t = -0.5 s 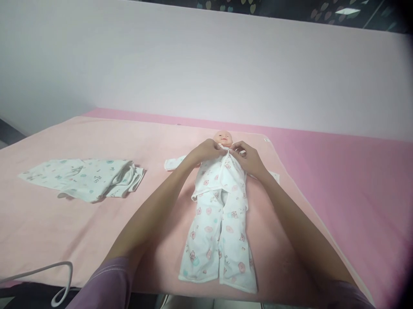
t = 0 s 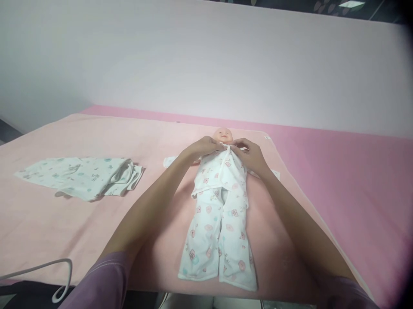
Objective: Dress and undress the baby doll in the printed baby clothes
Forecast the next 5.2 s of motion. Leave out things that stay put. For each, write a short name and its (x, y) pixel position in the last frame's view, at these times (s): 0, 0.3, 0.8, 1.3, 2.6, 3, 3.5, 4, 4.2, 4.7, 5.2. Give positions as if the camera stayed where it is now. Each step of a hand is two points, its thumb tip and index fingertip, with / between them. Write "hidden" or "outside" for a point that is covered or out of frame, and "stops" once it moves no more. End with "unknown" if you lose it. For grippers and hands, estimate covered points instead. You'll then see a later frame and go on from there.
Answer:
left hand: (228, 151)/(215, 153) (229, 150)/(219, 154) (226, 152)/(220, 155) (232, 152)/(223, 155) (221, 146)/(219, 147) (223, 143)/(221, 145) (228, 141)/(227, 142) (226, 142)/(227, 143) (226, 142)/(227, 143) (228, 141)/(225, 144) (226, 141)/(223, 142)

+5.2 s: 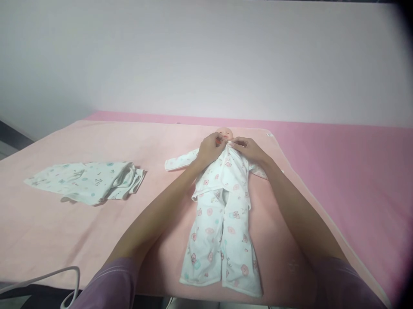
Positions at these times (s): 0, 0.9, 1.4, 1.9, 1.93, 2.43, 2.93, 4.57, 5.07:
white baby pants with pink print: (221, 237) (221, 237) (221, 237) (221, 237) (221, 237) (221, 237) (223, 240) (226, 250) (226, 250)
left hand: (226, 140)/(224, 142) (226, 145)/(223, 141) (222, 150)/(224, 150) (221, 155)/(225, 154) (221, 156)/(225, 154) (199, 205)/(200, 183) (185, 264)/(182, 246) (192, 305)/(201, 288) (210, 297)/(210, 279)
right hand: (230, 144)/(227, 146) (229, 145)/(230, 144) (233, 157)/(233, 154) (227, 188)/(225, 192) (229, 189)/(226, 193) (251, 204)/(255, 199) (261, 279)/(262, 256) unknown

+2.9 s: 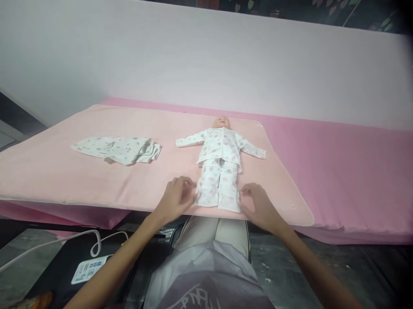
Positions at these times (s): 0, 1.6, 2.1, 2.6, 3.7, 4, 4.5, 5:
left hand: (195, 193)/(192, 185) (198, 215)/(205, 202) (210, 211)/(210, 201) (205, 207)/(209, 203) (186, 140)/(181, 136) (214, 188)/(199, 189) (206, 181)/(204, 178) (206, 213)/(205, 189)

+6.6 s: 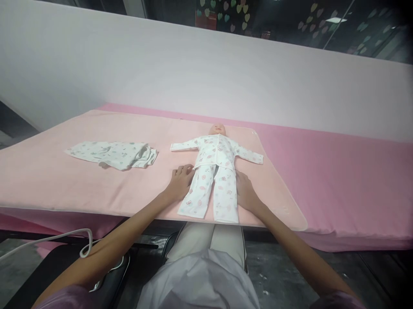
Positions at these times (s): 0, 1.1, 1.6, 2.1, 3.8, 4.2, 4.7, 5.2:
black smartphone: outside outside outside (121, 303) (194, 241) stops
left hand: (197, 180)/(199, 171) (153, 278)/(156, 271) unknown
right hand: (230, 186)/(227, 174) (238, 253)/(247, 271) (212, 265)/(220, 278) (195, 265)/(196, 271) (207, 222)/(204, 231) stops

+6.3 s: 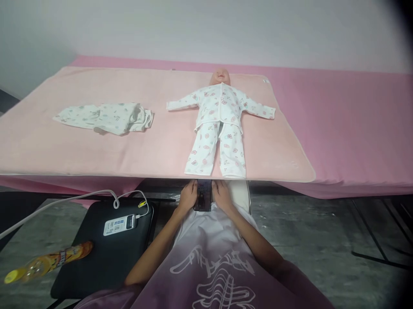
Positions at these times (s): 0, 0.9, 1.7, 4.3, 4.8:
left hand: (196, 182)/(199, 183) (217, 95)/(212, 99) (223, 97)/(218, 103) (228, 87)/(223, 92) unknown
right hand: (214, 182)/(211, 181) (222, 90)/(229, 99) (218, 98)/(226, 105) (219, 91)/(221, 90) unknown

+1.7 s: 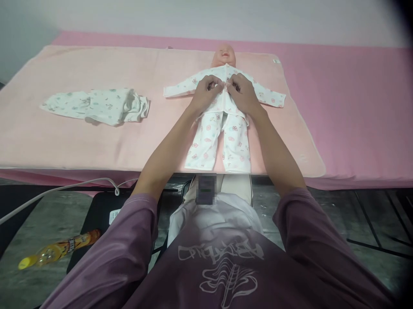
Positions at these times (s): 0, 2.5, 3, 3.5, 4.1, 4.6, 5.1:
left hand: (227, 81)/(221, 88) (234, 67)/(227, 74) unknown
right hand: (222, 81)/(230, 90) (223, 73)/(225, 72) unknown

